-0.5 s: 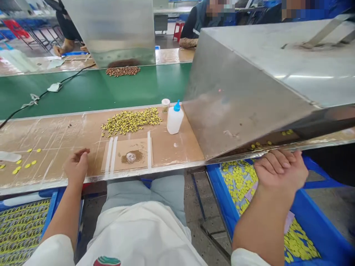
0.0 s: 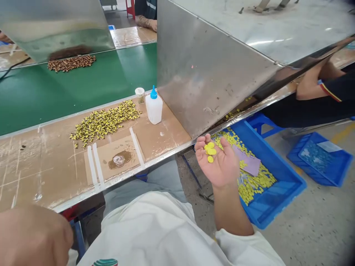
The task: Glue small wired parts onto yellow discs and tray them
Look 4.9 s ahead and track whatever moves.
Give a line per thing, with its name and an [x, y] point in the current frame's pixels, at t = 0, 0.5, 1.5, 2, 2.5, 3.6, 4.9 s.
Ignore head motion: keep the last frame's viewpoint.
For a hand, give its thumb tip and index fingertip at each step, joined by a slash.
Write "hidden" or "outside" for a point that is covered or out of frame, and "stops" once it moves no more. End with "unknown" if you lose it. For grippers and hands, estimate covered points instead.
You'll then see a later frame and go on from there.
handful of yellow discs: [210, 151] [158, 156] [71, 166] [69, 171] [69, 171] [78, 159] hidden
yellow disc: hidden hidden [75, 158] [79, 159] [76, 162] [84, 156] [89, 152]
right hand: [218, 136]/[209, 136] [139, 131]/[149, 149] [69, 160]/[80, 155] [69, 163]/[93, 156] [76, 166]/[77, 158] [120, 131]/[121, 128] [140, 133]/[146, 133]

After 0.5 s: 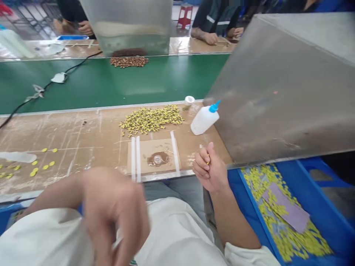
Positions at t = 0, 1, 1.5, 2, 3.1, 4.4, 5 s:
handful of yellow discs: [209, 171] [121, 151] [119, 155] [119, 155] [126, 146] hidden [127, 148]
yellow disc: hidden [129, 146] [129, 148] [127, 149] [131, 145] [137, 143] [138, 142]
left hand: [125, 239]/[136, 223] [125, 141]/[132, 142] [126, 150]/[131, 145] [125, 147]/[131, 150] [131, 149]/[133, 144] [135, 145]/[139, 140] [138, 144]/[139, 140]
right hand: [211, 143]/[207, 162] [125, 146]/[131, 144] [124, 148]/[138, 147] [127, 152]/[128, 146] [161, 130]/[162, 128] [182, 139]/[186, 140] [183, 141]/[185, 138]

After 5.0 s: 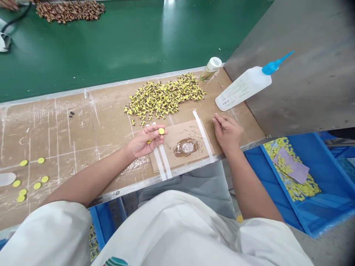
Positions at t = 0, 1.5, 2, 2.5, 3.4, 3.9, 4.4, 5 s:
handful of yellow discs: [149, 142] [153, 137] [153, 143] [152, 144] [149, 144] [150, 144] [156, 137] [154, 140]
yellow disc: [161, 131] [163, 135] [167, 133] [162, 135] [163, 134] [164, 133] [166, 136] [166, 140]
small yellow-black wired part: hidden hidden hidden hidden [195, 147] [193, 147] [202, 144] [172, 140]
left hand: [162, 133]/[162, 128] [159, 139]/[165, 131] [164, 136]/[170, 130] [161, 139]/[164, 131] [162, 137]/[164, 130] [162, 136]/[164, 130] [164, 138]/[166, 132] [165, 141]/[168, 137]

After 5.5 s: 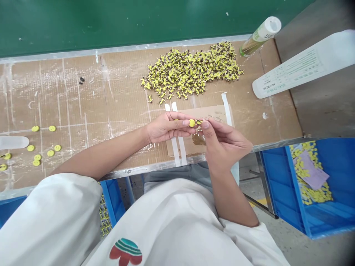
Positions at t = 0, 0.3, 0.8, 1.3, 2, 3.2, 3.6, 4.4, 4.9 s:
handful of yellow discs: [176, 120] [177, 121] [177, 121] [176, 121] [175, 122] [161, 133] [140, 155] [120, 168] [111, 171]
yellow disc: [192, 123] [192, 123] [192, 123] [192, 124] [191, 126] [184, 127] [167, 136] [139, 142] [133, 132]
small yellow-black wired part: [198, 123] [197, 123] [196, 123] [196, 125] [193, 126] [186, 126] [168, 136] [139, 142] [132, 132]
left hand: [192, 123]/[195, 121] [192, 123]/[195, 121] [191, 124]/[196, 121] [191, 124]/[194, 122] [191, 125]/[194, 122] [187, 129]/[180, 129] [167, 149]/[166, 142] [136, 156]/[135, 146] [96, 158]/[109, 149]
right hand: [204, 123]/[209, 119] [204, 124]/[209, 119] [201, 126]/[206, 121] [200, 126]/[204, 122] [197, 128]/[202, 122] [192, 127]/[196, 122] [172, 137]/[176, 131] [137, 147]/[142, 138] [129, 123]/[128, 120]

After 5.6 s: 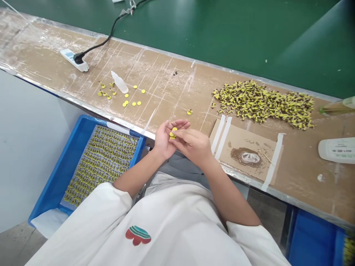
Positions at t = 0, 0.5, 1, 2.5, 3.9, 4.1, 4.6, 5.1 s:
handful of yellow discs: [172, 134] [181, 140] [185, 147] [220, 134] [227, 132] stops
yellow disc: hidden [183, 133] [192, 138] [234, 125] [244, 132] stops
small yellow-black wired part: hidden hidden hidden hidden [291, 137] [290, 135] [291, 139] [307, 143]
left hand: [171, 120]/[182, 122] [184, 127]/[192, 125] [194, 132]/[197, 125] [235, 125]/[239, 121] [241, 133]/[246, 131] stops
right hand: [174, 139]/[171, 134] [185, 134]/[188, 129] [194, 137]/[198, 131] [269, 142]/[271, 141] [300, 142]/[298, 138] [290, 137]/[292, 139] [292, 140]/[292, 138] [299, 144]/[305, 140]

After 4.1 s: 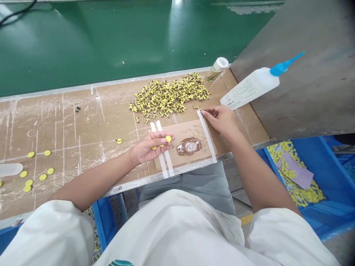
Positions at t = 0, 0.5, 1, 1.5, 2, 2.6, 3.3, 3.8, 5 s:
small yellow-black wired part: [202, 112] [204, 114] [212, 115] [211, 126] [197, 146] [199, 146] [198, 145] [202, 144] [172, 142]
right hand: [203, 113]/[206, 112] [205, 115]/[205, 113] [209, 118]/[210, 112] [212, 128]/[214, 121] [200, 147]/[200, 145] [201, 148]/[202, 144] [200, 148]/[200, 144] [202, 147]/[204, 143] [176, 143]/[177, 138]

